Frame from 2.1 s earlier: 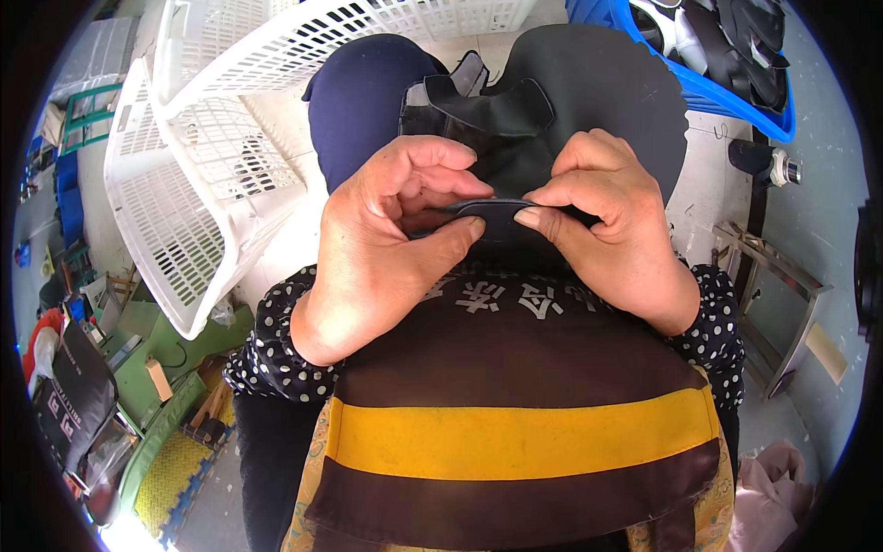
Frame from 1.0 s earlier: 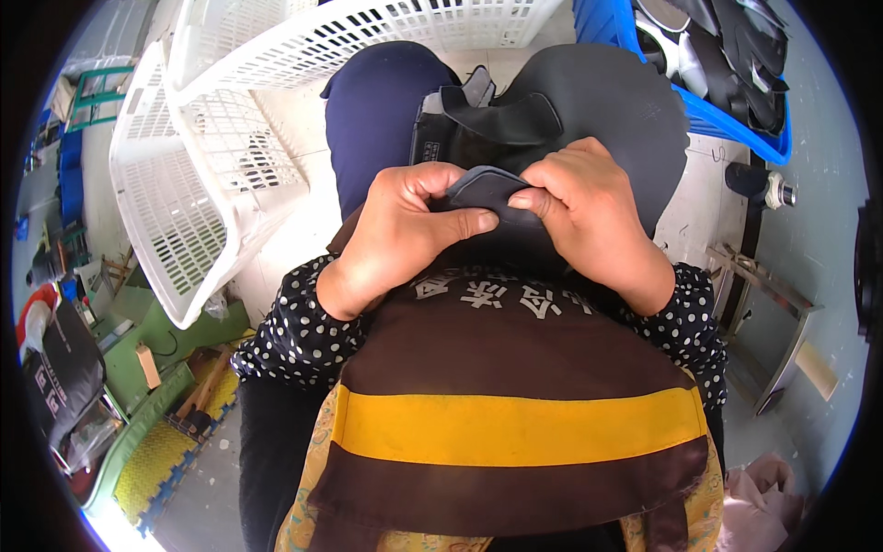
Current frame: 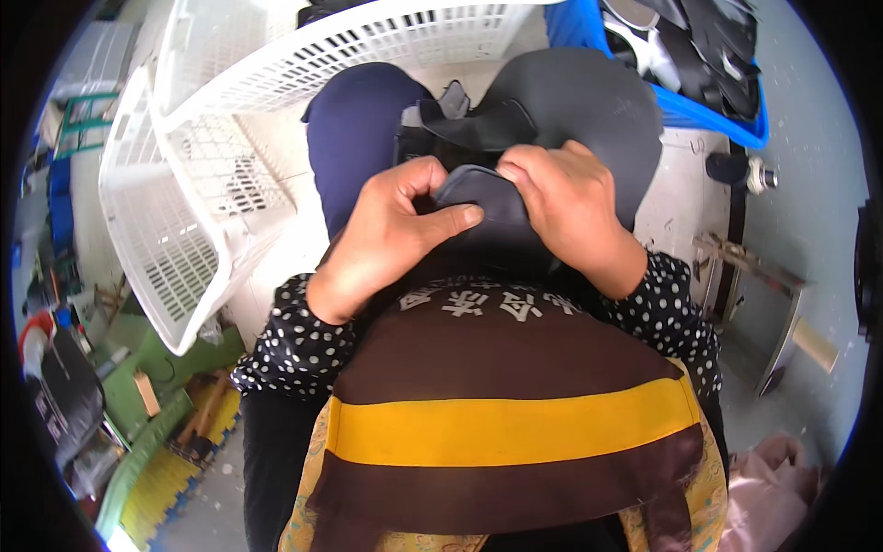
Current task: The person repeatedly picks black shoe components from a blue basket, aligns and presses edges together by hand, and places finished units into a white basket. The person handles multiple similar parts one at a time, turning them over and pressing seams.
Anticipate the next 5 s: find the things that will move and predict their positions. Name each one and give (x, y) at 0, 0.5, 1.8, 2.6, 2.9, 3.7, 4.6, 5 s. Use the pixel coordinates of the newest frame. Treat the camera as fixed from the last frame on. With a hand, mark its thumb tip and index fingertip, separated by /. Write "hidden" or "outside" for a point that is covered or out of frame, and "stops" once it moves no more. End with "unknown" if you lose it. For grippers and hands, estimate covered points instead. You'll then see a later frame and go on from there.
black leather shoe upper: (497, 155) (527, 199) (533, 179) (499, 175) (515, 162) (543, 131) (458, 114) (456, 110)
left hand: (477, 214)/(461, 201) (480, 220)/(485, 199) (464, 221)/(462, 207) (453, 228)/(453, 213) (472, 235)/(451, 234) (410, 116)/(426, 94) (431, 171)/(435, 158) (440, 214)/(372, 144)
right hand: (501, 176)/(508, 171) (527, 159)/(510, 154) (563, 199)/(556, 153) (518, 207)/(522, 158) (512, 238)/(524, 228) (730, 47)/(730, 26) (498, 179)/(526, 170) (506, 141)/(530, 149)

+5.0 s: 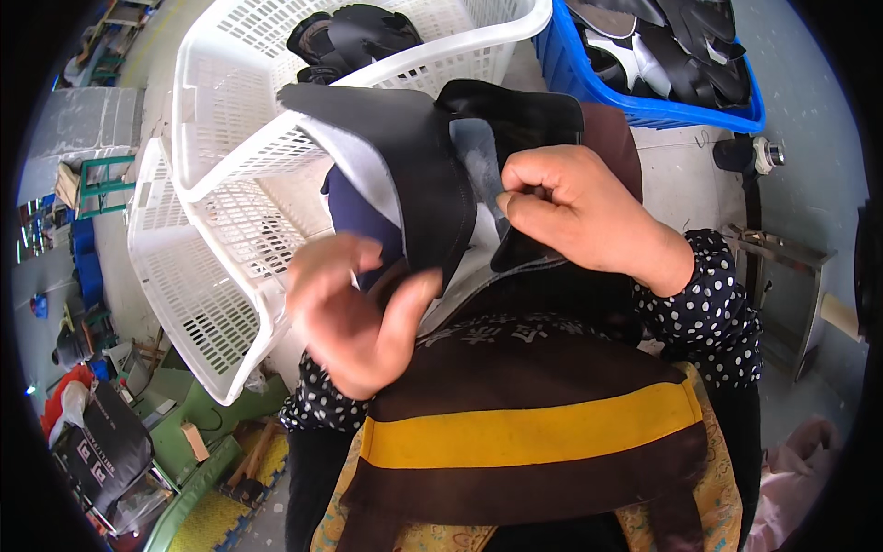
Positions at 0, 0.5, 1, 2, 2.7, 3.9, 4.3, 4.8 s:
black leather shoe upper: (455, 179) (455, 190) (459, 205) (456, 201) (479, 204) (484, 211) (486, 216) (479, 211)
left hand: (452, 282)/(385, 236) (489, 326)/(494, 269) (500, 336)/(496, 287) (502, 342)/(504, 292) (492, 339)/(507, 306) (483, 350)/(509, 319) (506, 351)/(525, 316) (426, 301)/(460, 276)
right hand: (504, 201)/(527, 204) (504, 212)/(524, 238) (500, 314)/(543, 279) (520, 290)/(535, 287) (538, 281)/(556, 302) (564, 278)/(571, 301) (541, 298)/(564, 280) (528, 247)/(540, 252)

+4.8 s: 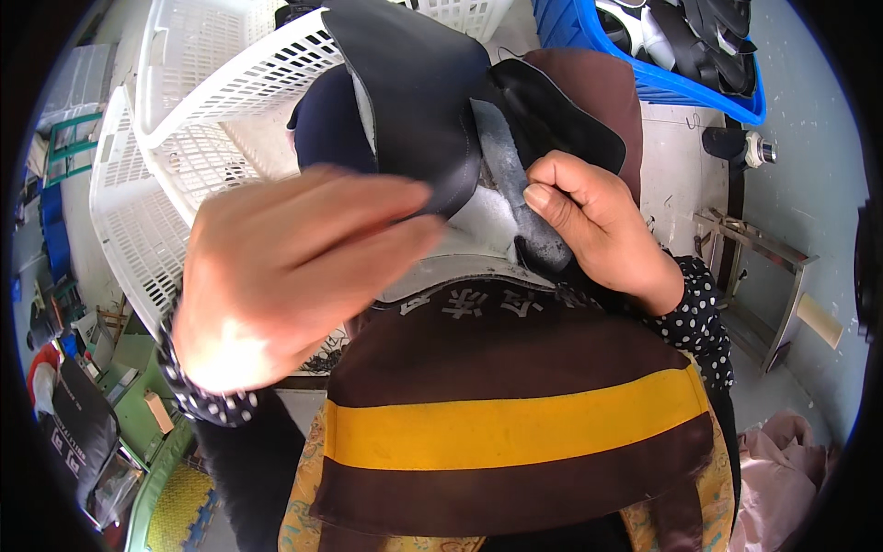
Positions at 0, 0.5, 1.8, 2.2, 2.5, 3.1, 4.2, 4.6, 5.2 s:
black leather shoe upper: (469, 149) (482, 128) (476, 131) (460, 134) (483, 140) (490, 149) (526, 158) (515, 158) (558, 113)
left hand: (404, 248)/(450, 217) (462, 253)/(484, 236) (415, 217)/(441, 155) (399, 149)/(390, 100) (388, 160)/(390, 127) (424, 229)/(459, 205) (457, 188)/(471, 173) (448, 185)/(479, 174) (497, 74)/(522, 77)
right hand: (523, 195)/(536, 202) (524, 190)/(534, 192) (483, 255)/(491, 205) (500, 234)/(502, 206) (586, 268)/(559, 222) (576, 270)/(544, 221) (547, 274)/(516, 210) (542, 272)/(513, 222) (596, 194)/(583, 135)

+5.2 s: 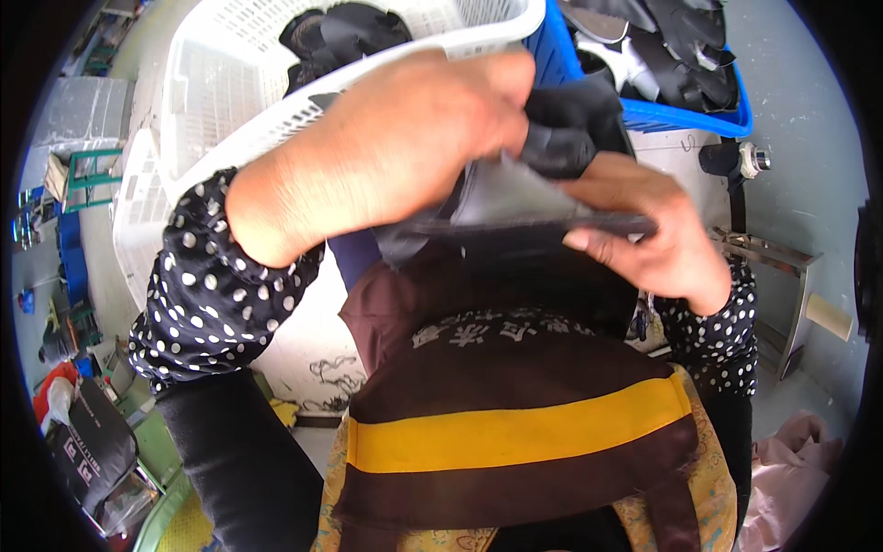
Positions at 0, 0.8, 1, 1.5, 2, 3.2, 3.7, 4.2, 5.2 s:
black leather shoe upper: (531, 172) (579, 91) (573, 95) (565, 96) (565, 100) (562, 94) (564, 91) (562, 101) (519, 279)
left hand: (479, 144)/(499, 146) (547, 137)/(547, 139) (540, 141)/(549, 140) (531, 147)/(545, 146) (523, 153)/(533, 139) (524, 128)/(549, 127) (531, 125)/(545, 121) (524, 152)/(537, 147) (472, 342)/(505, 315)
right hand: (571, 237)/(554, 189) (619, 179)/(599, 144) (617, 183)/(600, 152) (606, 171)/(579, 142) (605, 173)/(578, 149) (607, 164)/(566, 140) (610, 160)/(567, 136) (614, 162)/(583, 143) (603, 337)/(584, 219)

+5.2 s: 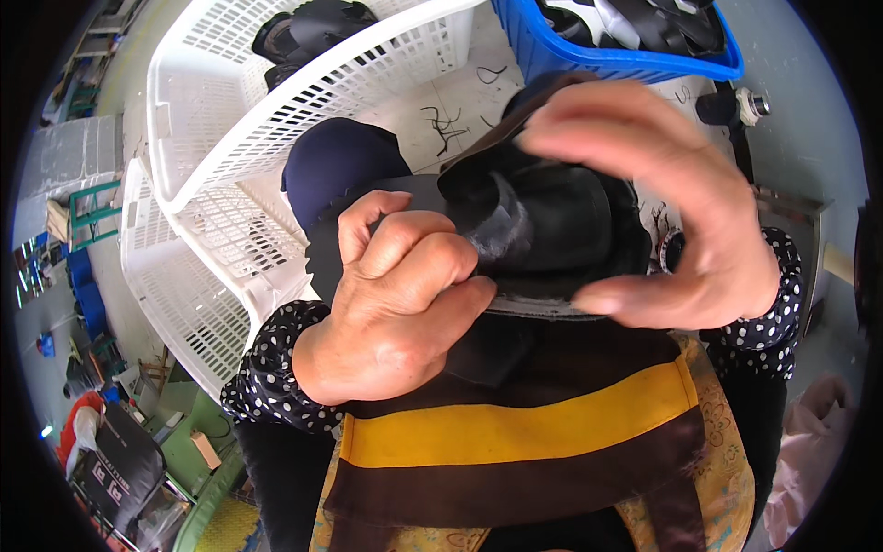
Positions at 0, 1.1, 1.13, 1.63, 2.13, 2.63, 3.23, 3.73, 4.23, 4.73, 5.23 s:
black leather shoe upper: (490, 248) (517, 225) (520, 224) (549, 224) (550, 222) (544, 223) (541, 225) (533, 237) (510, 219) (505, 217) (502, 214)
left hand: (448, 321)/(477, 288) (471, 221)/(495, 181) (475, 187)/(489, 161) (543, 183)/(561, 177) (559, 177)/(561, 176) (551, 176)/(551, 174) (560, 203)/(563, 192) (555, 216)/(568, 201) (477, 215)/(468, 204) (484, 211)/(475, 198) (494, 228)/(480, 176)
right hand: (579, 305)/(535, 170) (580, 297)/(581, 260) (578, 293)/(582, 263) (596, 259)/(614, 225) (589, 225)/(595, 196) (585, 221)/(590, 200) (588, 216)/(589, 197) (570, 215)/(585, 207) (580, 209)/(596, 210) (585, 216)/(604, 220) (595, 223)/(608, 219)

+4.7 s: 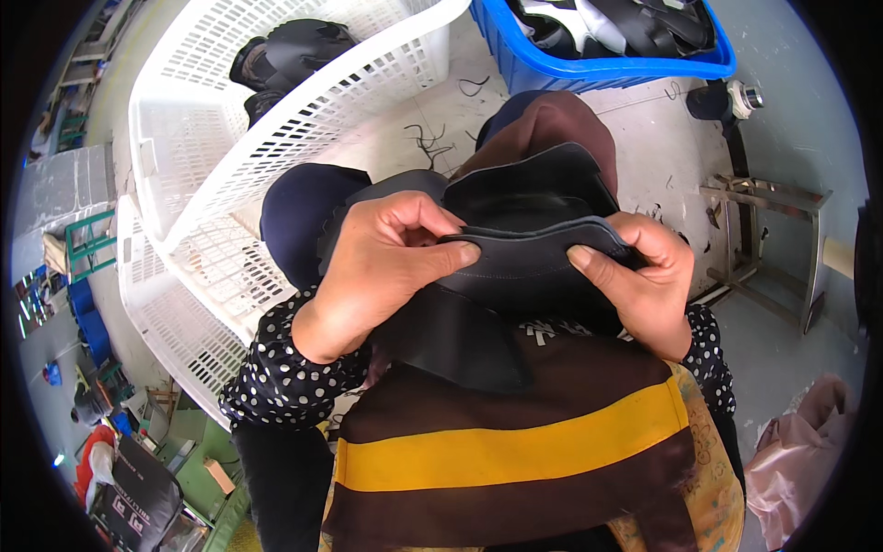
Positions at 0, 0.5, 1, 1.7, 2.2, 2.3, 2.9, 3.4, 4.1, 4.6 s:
black leather shoe upper: (490, 262) (487, 257) (494, 262) (532, 264) (526, 276) (522, 270) (531, 275) (547, 266) (534, 265) (536, 263)
left hand: (468, 255)/(458, 244) (479, 272)/(462, 220) (455, 265)/(469, 211) (571, 218)/(559, 233) (563, 232)/(549, 242) (545, 203)/(532, 219) (546, 244)/(560, 215) (541, 230)/(565, 213) (515, 225)/(543, 200) (518, 227)/(543, 204)
right hand: (573, 254)/(591, 258) (583, 261)/(596, 256) (565, 262)/(586, 259) (557, 274)/(618, 238) (557, 294)/(599, 280) (556, 308)/(596, 299) (592, 305)/(605, 275) (590, 271)/(603, 236) (585, 264)/(587, 236) (588, 265)/(587, 235)

